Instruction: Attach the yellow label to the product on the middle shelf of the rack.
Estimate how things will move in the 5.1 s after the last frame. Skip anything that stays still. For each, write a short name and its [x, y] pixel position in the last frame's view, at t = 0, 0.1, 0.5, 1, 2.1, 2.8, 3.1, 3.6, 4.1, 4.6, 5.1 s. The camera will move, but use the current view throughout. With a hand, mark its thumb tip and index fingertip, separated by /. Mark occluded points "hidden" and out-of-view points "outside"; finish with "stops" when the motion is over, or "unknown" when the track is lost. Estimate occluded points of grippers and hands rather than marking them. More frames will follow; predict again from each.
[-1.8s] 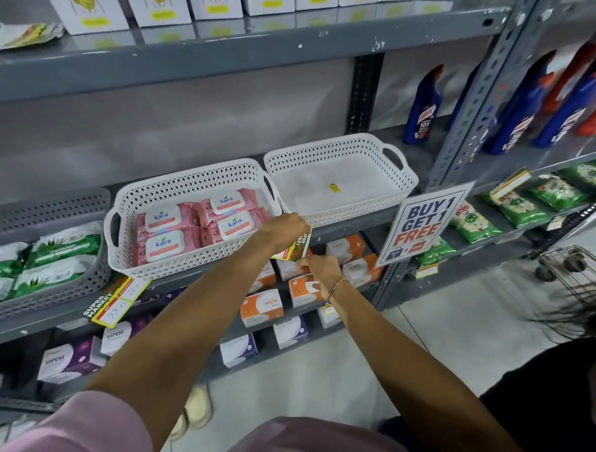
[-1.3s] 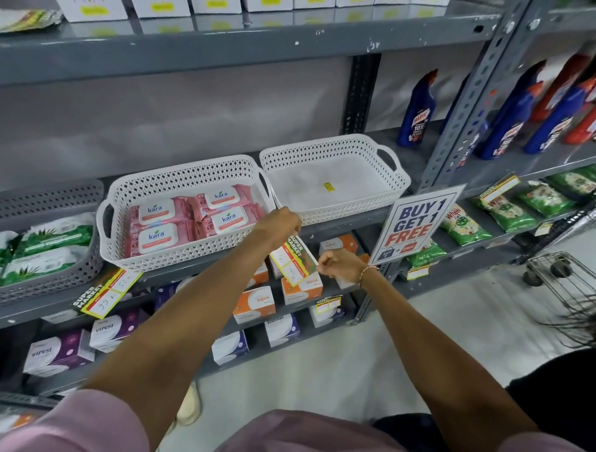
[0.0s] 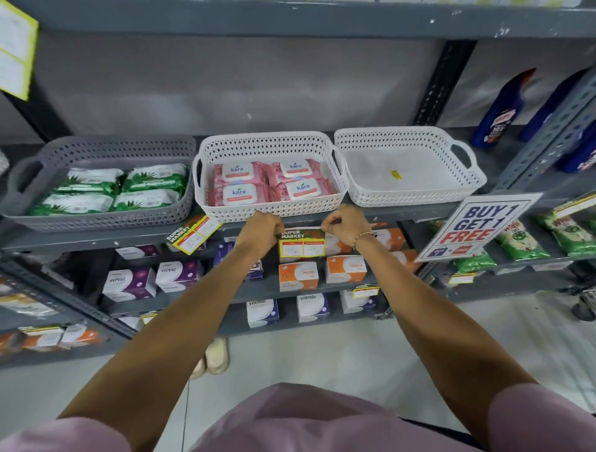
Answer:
yellow supermarket price label: [302, 243] [296, 245] [293, 242] [286, 242] [282, 239] [281, 236] [281, 237] [282, 236] [282, 236] [284, 238] [280, 236]
left hand: [265, 232]/[275, 236] [258, 232]/[267, 238] [259, 229]/[269, 232] [255, 231]/[262, 232] [258, 229]/[257, 235] [259, 231]/[253, 236] [259, 230]/[255, 235] [259, 231]/[253, 237] [259, 232]/[253, 236] [279, 231]/[263, 221] [271, 227]/[260, 232]
right hand: [322, 229]/[320, 228] [316, 228]/[315, 228] [317, 224]/[313, 227] [320, 233]/[307, 235] [309, 227]/[301, 229] [308, 227]/[305, 225] [306, 227]/[305, 225] [305, 225]/[306, 223] [303, 221]/[309, 219] [289, 225]/[310, 218] [288, 222]/[316, 219]

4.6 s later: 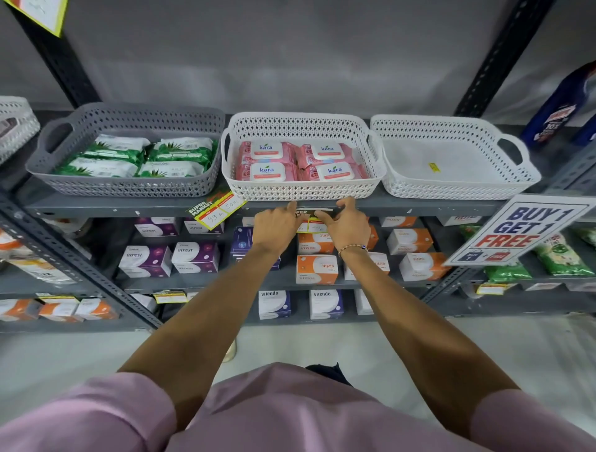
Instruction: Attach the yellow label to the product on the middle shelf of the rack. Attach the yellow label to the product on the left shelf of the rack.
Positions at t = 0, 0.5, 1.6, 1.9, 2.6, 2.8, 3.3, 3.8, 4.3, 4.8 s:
yellow supermarket price label: [217, 208] [217, 208] [217, 208] [217, 208] [217, 208] [224, 208] [219, 212] [206, 218] [185, 218] [179, 224]
left hand: [307, 214]/[290, 202] [298, 209]/[286, 214] [305, 208]/[287, 206] [294, 208]/[284, 211] [270, 212]/[260, 215] [211, 195]/[205, 201] [192, 201]/[188, 224] [176, 208]/[175, 212] [150, 210]/[148, 209] [147, 216]/[145, 217]
right hand: [318, 209]/[340, 204] [317, 206]/[347, 206] [317, 205]/[346, 204] [332, 209]/[348, 206] [296, 211]/[304, 215] [262, 211]/[269, 215] [219, 206]/[224, 206] [216, 188]/[219, 191] [200, 193]/[200, 200] [198, 201]/[185, 207]

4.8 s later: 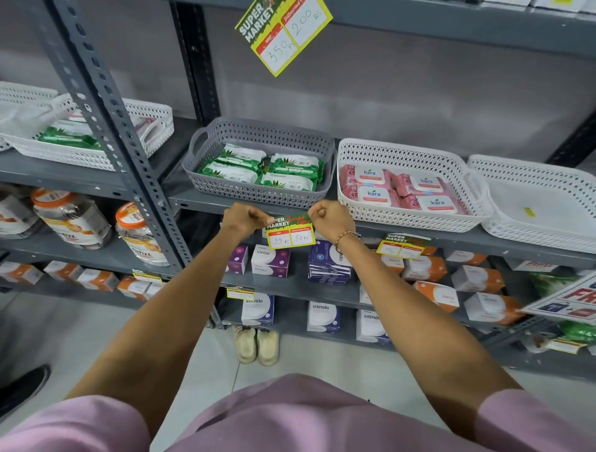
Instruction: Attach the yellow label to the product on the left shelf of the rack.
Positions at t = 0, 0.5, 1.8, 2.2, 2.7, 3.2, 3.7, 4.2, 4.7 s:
yellow supermarket price label: [290, 231] [277, 233] [257, 225] stops
left hand: [274, 220]/[269, 221] [247, 219]/[253, 221] [235, 210]/[231, 211] [238, 210]/[232, 212] [236, 211]/[232, 214] [236, 212]/[233, 212] [237, 211]/[231, 211] [235, 214]/[229, 210] [239, 210]/[229, 209]
right hand: [318, 214]/[306, 218] [302, 218]/[294, 221] [282, 218]/[279, 221] [280, 218]/[278, 221] [280, 218]/[278, 222] [281, 218]/[280, 222] [279, 214]/[279, 220] stops

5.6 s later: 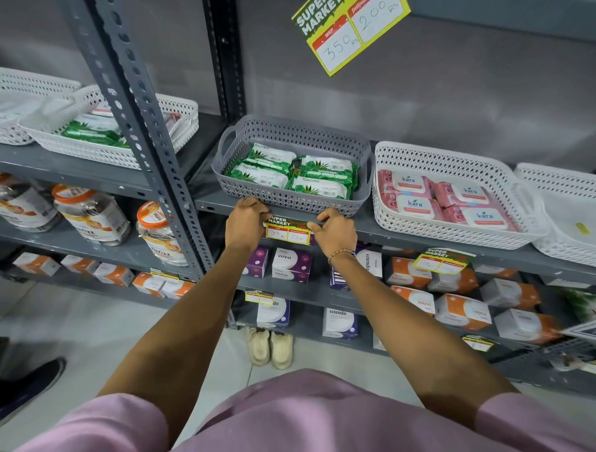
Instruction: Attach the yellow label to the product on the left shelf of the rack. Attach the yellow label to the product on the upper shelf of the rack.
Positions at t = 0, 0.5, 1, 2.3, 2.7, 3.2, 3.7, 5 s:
left hand: [258, 223]/[265, 213] [280, 224]/[264, 214] [284, 221]/[264, 216] [279, 223]/[264, 217] [268, 216]/[260, 219] [285, 221]/[264, 215] [274, 211]/[268, 213] [302, 4]/[291, 18]
right hand: [309, 223]/[318, 220] [290, 220]/[310, 212] [294, 219]/[314, 213] [301, 220]/[318, 215] [307, 219]/[319, 220] [299, 223]/[317, 216] [320, 221]/[320, 223] outside

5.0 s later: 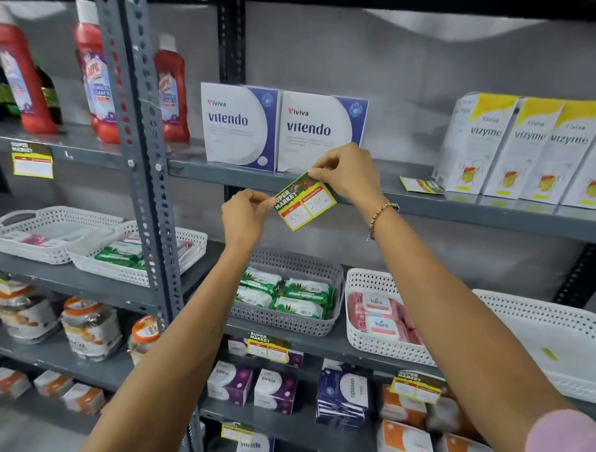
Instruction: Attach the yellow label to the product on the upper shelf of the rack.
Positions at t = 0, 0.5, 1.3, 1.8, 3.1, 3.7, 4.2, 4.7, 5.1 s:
yellow price label marked 350/200: [304, 201] [304, 200] [294, 209] [283, 200] stops
left hand: [273, 196]/[267, 201] [272, 200]/[269, 202] [260, 181]/[261, 181] [251, 169]/[250, 169] [257, 175]/[249, 168] [281, 181]/[261, 166] [261, 175]/[262, 162] [280, 178]/[264, 166] [262, 175]/[262, 164]
right hand: [309, 169]/[312, 169] [307, 164]/[310, 170] [327, 190]/[325, 195] [316, 184]/[311, 196] [307, 180]/[313, 181] [278, 172]/[303, 174] [302, 181]/[307, 175] [278, 178]/[308, 175] [302, 181]/[307, 174]

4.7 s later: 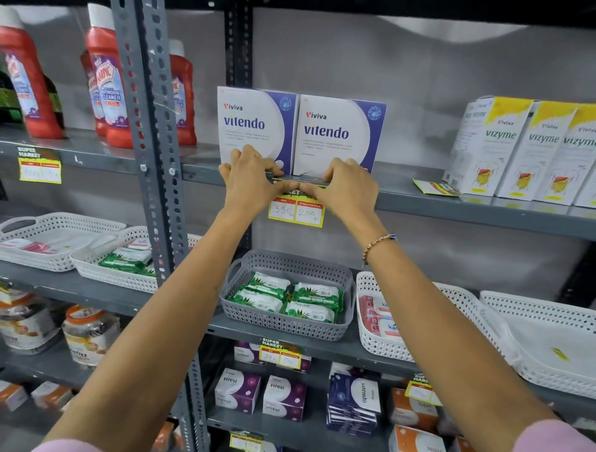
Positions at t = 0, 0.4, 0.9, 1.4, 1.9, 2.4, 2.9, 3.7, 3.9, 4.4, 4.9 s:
yellow price label marked 350/200: [297, 203] [299, 201] [297, 202] [284, 204] stops
yellow price label marked 200: [436, 188] [436, 188] [436, 188] [436, 188] [439, 186] [431, 190] [432, 189] [466, 176] [484, 178] [578, 209] outside
left hand: [298, 182]/[280, 170] [279, 178]/[279, 167] [274, 176]/[278, 168] [393, 153]/[397, 156] [425, 160]/[420, 168] [442, 168]/[425, 179] [447, 175]/[437, 179] [440, 148]/[434, 154] [468, 150]/[461, 148] [553, 169]/[553, 172] outside
right hand: [297, 181]/[326, 178] [320, 184]/[324, 178] [329, 184]/[328, 181] [447, 168]/[441, 178] [450, 174]/[477, 185] [451, 183]/[475, 185] [458, 189]/[476, 185] [513, 151]/[508, 156] [534, 152]/[529, 156] outside outside

